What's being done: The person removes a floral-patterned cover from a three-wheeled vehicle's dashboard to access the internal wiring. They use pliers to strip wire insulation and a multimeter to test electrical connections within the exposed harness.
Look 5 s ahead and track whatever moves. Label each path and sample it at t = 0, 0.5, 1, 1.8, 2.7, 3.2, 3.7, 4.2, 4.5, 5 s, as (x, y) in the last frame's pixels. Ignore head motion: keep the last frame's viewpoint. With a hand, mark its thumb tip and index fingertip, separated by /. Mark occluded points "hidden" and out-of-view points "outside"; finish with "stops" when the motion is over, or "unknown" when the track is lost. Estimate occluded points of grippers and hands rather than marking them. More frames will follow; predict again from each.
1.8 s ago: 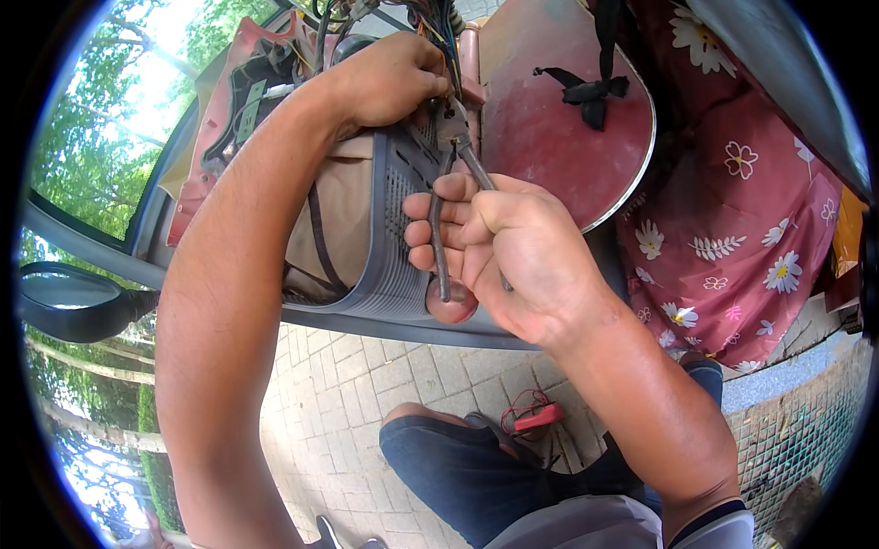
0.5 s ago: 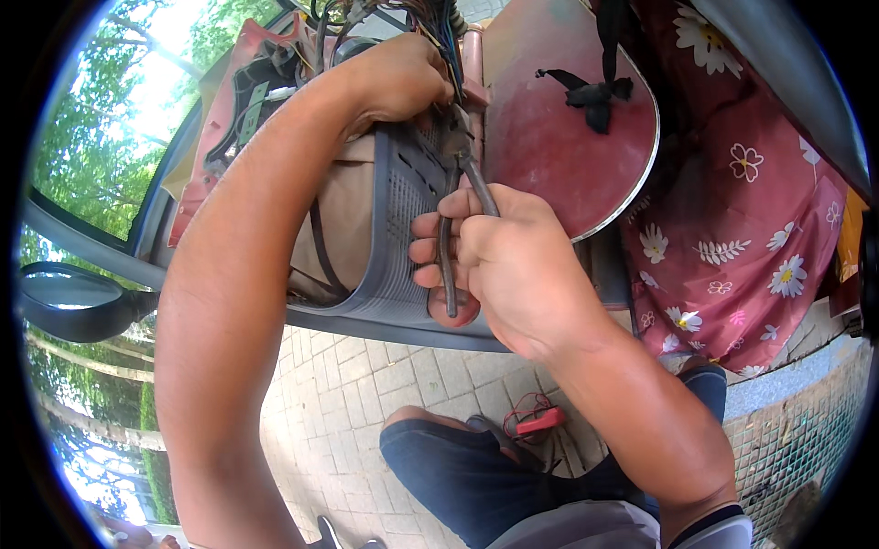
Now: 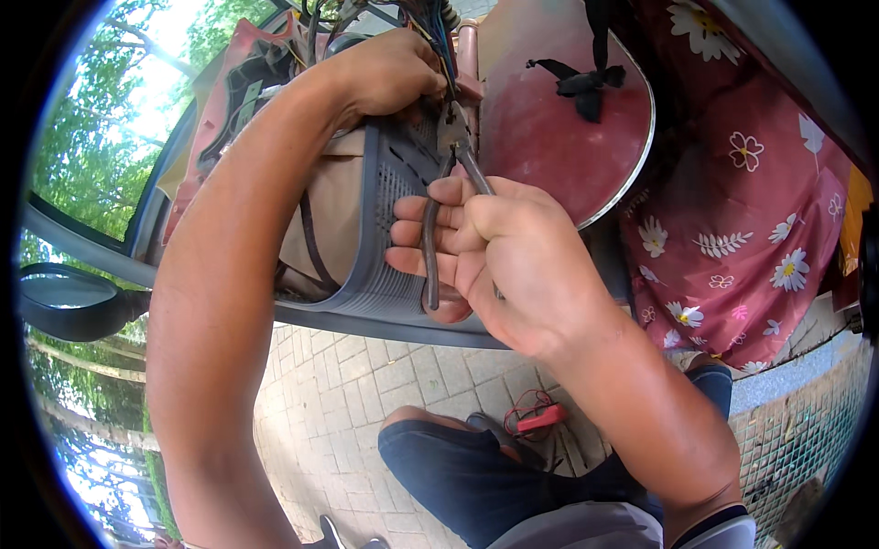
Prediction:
metal pliers: (456, 174) (451, 172) (453, 171) (453, 171) (460, 171) (452, 202) (594, 404) (603, 391) (603, 407) (603, 407)
wiring harness bundle: (439, 38) (439, 39) (439, 40) (439, 39) (441, 40) (435, 41) (441, 54) (445, 3) (427, 2) (422, 22)
left hand: (446, 86)/(440, 92) (448, 85)/(442, 92) (447, 86)/(441, 91) (447, 85)/(441, 90) (450, 86)/(441, 92) (443, 78)/(440, 86) (449, 84)/(440, 93) (476, 94)/(443, 90) (388, 66)/(380, 66) (343, 64)/(328, 63)
right hand: (461, 228)/(435, 194) (460, 229)/(435, 192) (461, 229)/(437, 190) (460, 230)/(437, 189) (452, 237)/(450, 206) (455, 257)/(437, 231) (623, 432)/(615, 421) (601, 423)/(602, 398) outside/(502, 518) unknown

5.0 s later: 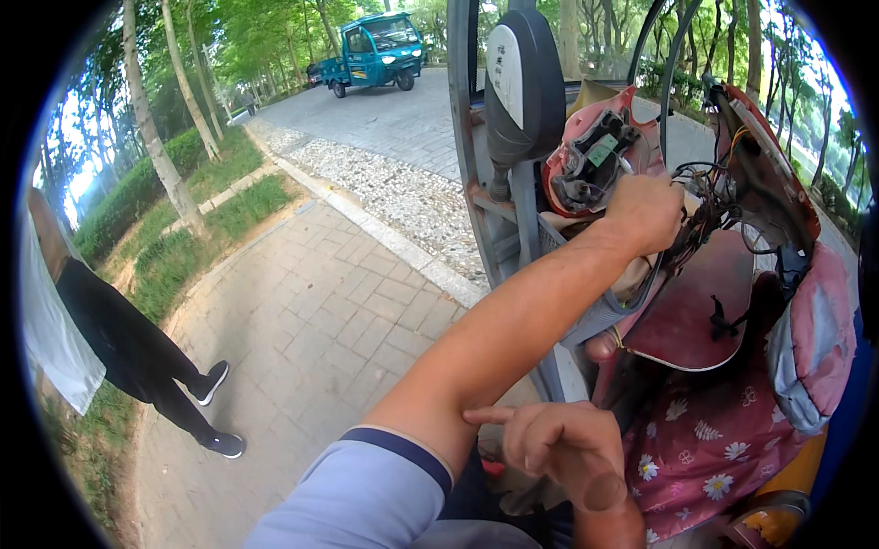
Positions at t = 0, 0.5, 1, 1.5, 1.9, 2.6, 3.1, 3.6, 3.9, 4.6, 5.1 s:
red multimeter: (492, 467) (492, 467) (492, 467) (492, 467) (492, 467) (490, 475) (567, 480) (598, 472) (607, 404) (637, 424) (673, 353)
left hand: (674, 213)/(667, 200) (675, 204)/(665, 194) (674, 210)/(653, 201) (679, 209)/(658, 195) (691, 219)/(670, 204) (699, 212)/(680, 205) (719, 228)/(715, 206) (571, 497)/(596, 459) (604, 442)/(616, 403) (606, 447)/(616, 422) (639, 365)/(641, 344)
right hand: (642, 489)/(535, 470) (684, 528)/(550, 513) outside/(518, 521) (591, 502)/(527, 477) (537, 449)/(535, 456) (497, 477)/(505, 481) (601, 479)/(588, 490) (639, 462)/(614, 477) (579, 491)/(599, 439) (642, 451)/(628, 417) (510, 473)/(517, 453)

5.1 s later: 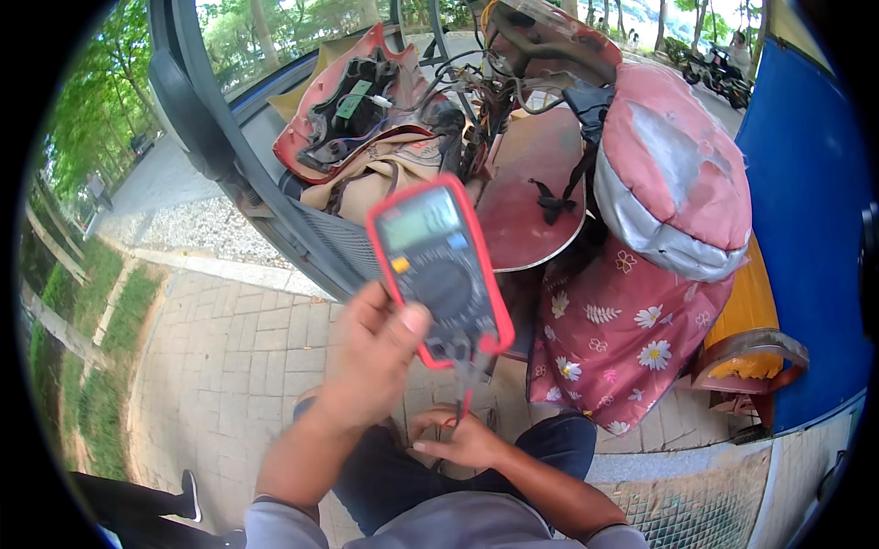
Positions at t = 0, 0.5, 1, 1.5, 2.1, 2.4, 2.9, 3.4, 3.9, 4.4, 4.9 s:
red multimeter: (439, 274) (482, 239) (475, 225) (453, 239) stops
test probe with red lead: hidden hidden hidden hidden hidden (525, 375) (548, 401) (555, 367) (556, 207) (558, 199) (559, 183)
test probe with black lead: hidden hidden hidden hidden hidden (528, 379) (553, 402) (570, 350) (542, 258) (540, 249) (535, 206)
left hand: (417, 303)/(428, 275) (461, 266)/(447, 215) (455, 265)/(458, 224) (474, 407)/(493, 375) (298, 371)/(319, 354) (395, 415)/(402, 387) (422, 337)/(429, 311) (460, 130)/(462, 126) (485, 201)/(487, 200) (475, 212)/(473, 213) (474, 136)/(467, 124)
right hand: (422, 443)/(418, 421) (474, 393)/(468, 414) (480, 400)/(486, 404) (492, 400)/(491, 386) (528, 361)/(534, 366) (555, 342)/(532, 368) (578, 354)/(548, 367) (629, 348)/(589, 333) (612, 219)/(588, 213) (595, 234)/(582, 220) (540, 226)/(557, 194)

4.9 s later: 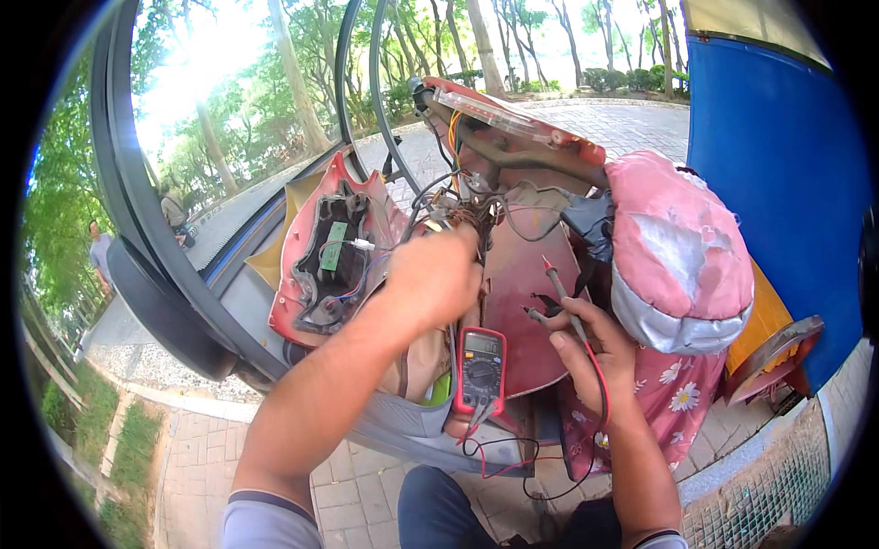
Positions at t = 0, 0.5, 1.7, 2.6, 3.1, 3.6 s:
test probe with red lead: (562, 292) (550, 297) (553, 297) (537, 237) (544, 230) hidden
test probe with black lead: (545, 321) (538, 324) (519, 329) (532, 241) (537, 237) hidden
left hand: (468, 267)/(456, 255) (422, 187)/(423, 174) (472, 208)/(481, 184) (475, 216)/(479, 199) (473, 205)/(478, 192) (470, 203)/(469, 193)
right hand: (555, 339)/(562, 303) (554, 339)/(556, 311) (555, 339)/(555, 302) (485, 169)/(483, 176) (478, 175)/(483, 181) (478, 176)/(483, 180)

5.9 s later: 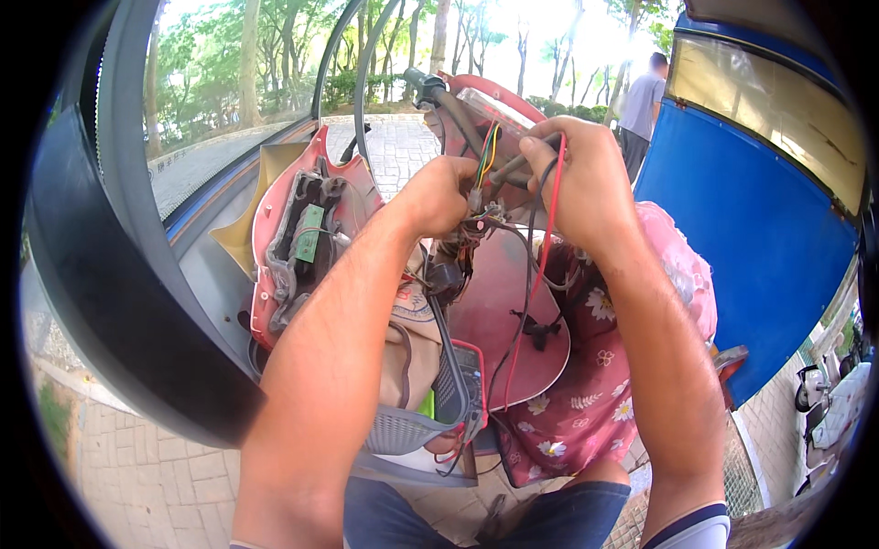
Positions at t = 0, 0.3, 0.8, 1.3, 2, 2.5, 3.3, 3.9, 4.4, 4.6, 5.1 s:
test probe with red lead: (522, 161) (483, 172) (493, 166) (504, 159) stops
test probe with black lead: (519, 178) hidden hidden hidden (639, 365) (584, 389) (515, 335) (489, 331) stops
left hand: (471, 209)/(495, 195) (468, 211)/(491, 195) (494, 189)/(497, 184) (483, 178)/(476, 178) (483, 182)/(468, 181) (448, 189)/(430, 180) (451, 295)/(450, 285) (453, 281)/(449, 282) stops
right hand: (528, 143)/(532, 149) (498, 116)/(520, 122) (496, 107)/(514, 126) (636, 163)/(635, 165) (580, 491)/(563, 417) (592, 351)/(569, 352) (519, 357)/(520, 341) (507, 371)/(498, 344) stops

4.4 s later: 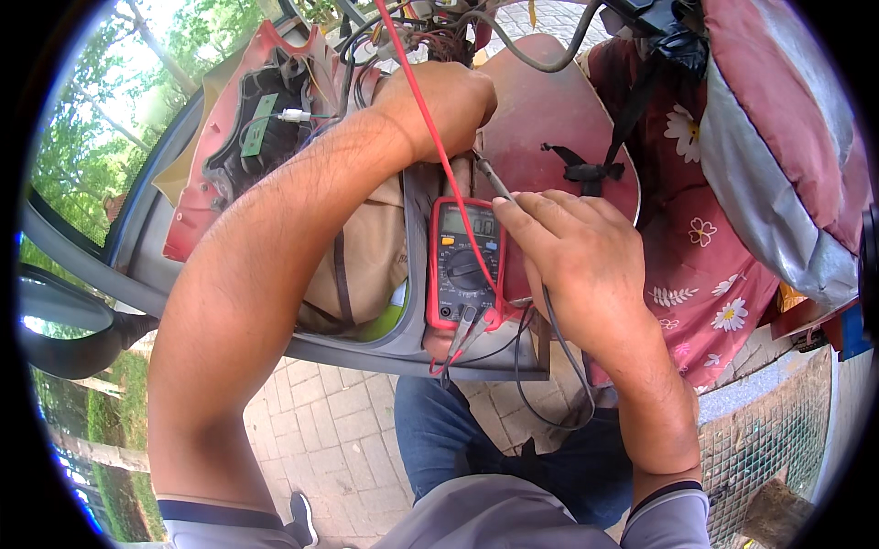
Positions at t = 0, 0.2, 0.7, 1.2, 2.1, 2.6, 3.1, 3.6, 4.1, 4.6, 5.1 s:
test probe with black lead: (496, 183) (499, 181) (497, 179) (503, 181) (515, 190) (518, 191) (515, 200) (530, 204) (573, 348) hidden hidden
left hand: (464, 119)/(467, 120) (464, 118)/(466, 120) (461, 119)/(462, 121) (459, 128)/(460, 128) (463, 130)/(468, 118) (477, 138)/(470, 138) (470, 146)/(469, 137) (323, 62)/(321, 57) (411, 66)/(375, 57) (411, 294)/(373, 308) (404, 299)/(370, 315)
right hand: (533, 244)/(517, 201) (534, 244)/(518, 200) (533, 242)/(517, 198) (536, 244)/(517, 197) (533, 253)/(521, 209) (533, 252)/(526, 214) (532, 256)/(523, 217) (538, 233)/(539, 220) (598, 325)/(594, 314) (451, 175)/(487, 120) unknown

